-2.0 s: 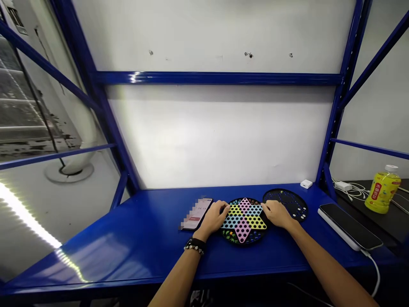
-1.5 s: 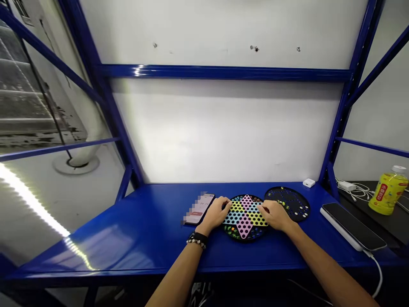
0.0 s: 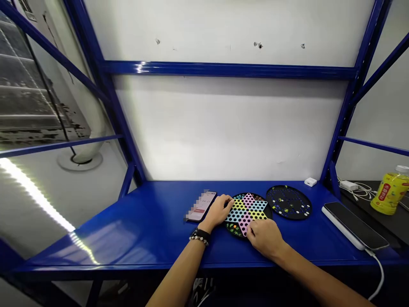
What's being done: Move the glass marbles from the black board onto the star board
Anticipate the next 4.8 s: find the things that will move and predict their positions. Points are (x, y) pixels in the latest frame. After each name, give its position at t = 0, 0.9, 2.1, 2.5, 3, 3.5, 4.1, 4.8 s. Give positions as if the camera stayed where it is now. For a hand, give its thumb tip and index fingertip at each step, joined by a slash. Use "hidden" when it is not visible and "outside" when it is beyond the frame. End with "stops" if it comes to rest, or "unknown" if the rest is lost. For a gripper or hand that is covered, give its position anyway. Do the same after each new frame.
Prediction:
right hand: (249, 226)/(251, 234) (254, 229)/(257, 228) (251, 220)/(250, 225) (241, 221)/(244, 222) (278, 203)/(282, 204) (250, 227)/(253, 231) (248, 230)/(251, 235) (267, 214)/(266, 220)

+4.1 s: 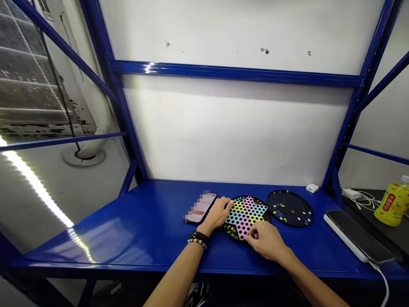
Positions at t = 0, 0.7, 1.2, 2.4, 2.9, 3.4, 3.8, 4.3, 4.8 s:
left hand: (233, 201)/(233, 207) (231, 197)/(231, 203) (231, 198)/(231, 204) (231, 205)/(228, 206) (229, 206)/(227, 212) (231, 205)/(226, 213) (230, 205)/(224, 215) (229, 190)/(223, 206) (259, 202)/(252, 210)
right hand: (248, 235)/(251, 241) (268, 220)/(267, 225) (255, 233)/(260, 239) (267, 196)/(270, 205) (267, 198)/(270, 206) (267, 199)/(270, 207) (266, 199)/(268, 206) (263, 190)/(263, 201) (248, 195)/(245, 200)

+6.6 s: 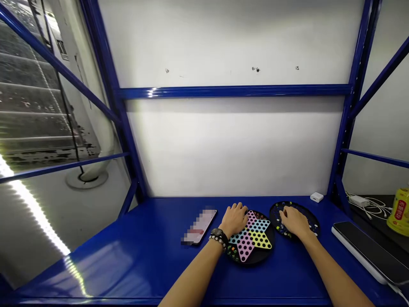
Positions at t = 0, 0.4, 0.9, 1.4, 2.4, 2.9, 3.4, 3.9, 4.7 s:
left hand: (248, 214)/(247, 212) (247, 212)/(245, 215) (247, 211)/(245, 218) (247, 210)/(243, 219) (244, 211)/(245, 215) (248, 215)/(243, 219) (248, 215)/(243, 218) (244, 214)/(240, 219) (258, 201)/(258, 203)
right hand: (282, 212)/(285, 219) (285, 203)/(287, 216) (284, 203)/(287, 216) (281, 203)/(285, 216) (267, 200)/(265, 204) (267, 199)/(265, 204) (265, 200)/(264, 205) (264, 200)/(262, 205) (263, 203)/(262, 207)

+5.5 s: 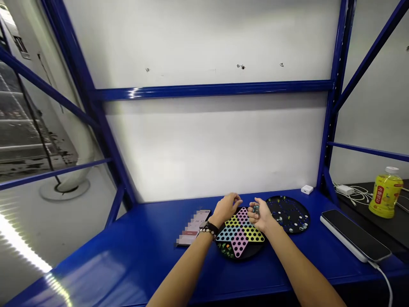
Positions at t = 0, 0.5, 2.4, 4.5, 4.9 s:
left hand: (241, 201)/(241, 201) (248, 202)/(249, 202) (260, 199)/(258, 200) (259, 209)/(252, 210) (260, 213)/(253, 208)

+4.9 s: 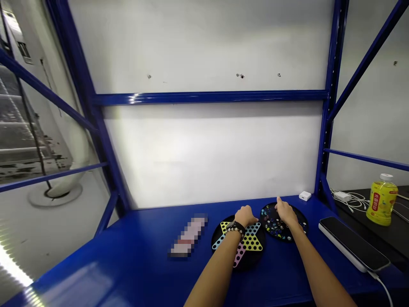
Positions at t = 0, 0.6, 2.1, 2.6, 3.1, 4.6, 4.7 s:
handful of glass marbles: hidden hidden hidden hidden hidden (248, 254) (240, 267)
left hand: (258, 221)/(251, 216) (267, 218)/(267, 212) (224, 253)/(225, 252) (225, 254)/(223, 258) (228, 255)/(225, 262) (229, 245)/(231, 242) (236, 255)/(239, 249)
right hand: (275, 197)/(274, 207) (277, 194)/(275, 206) (274, 197)/(273, 210) (272, 199)/(272, 212) (267, 202)/(268, 216) (243, 241)/(242, 254) (241, 248)/(237, 264)

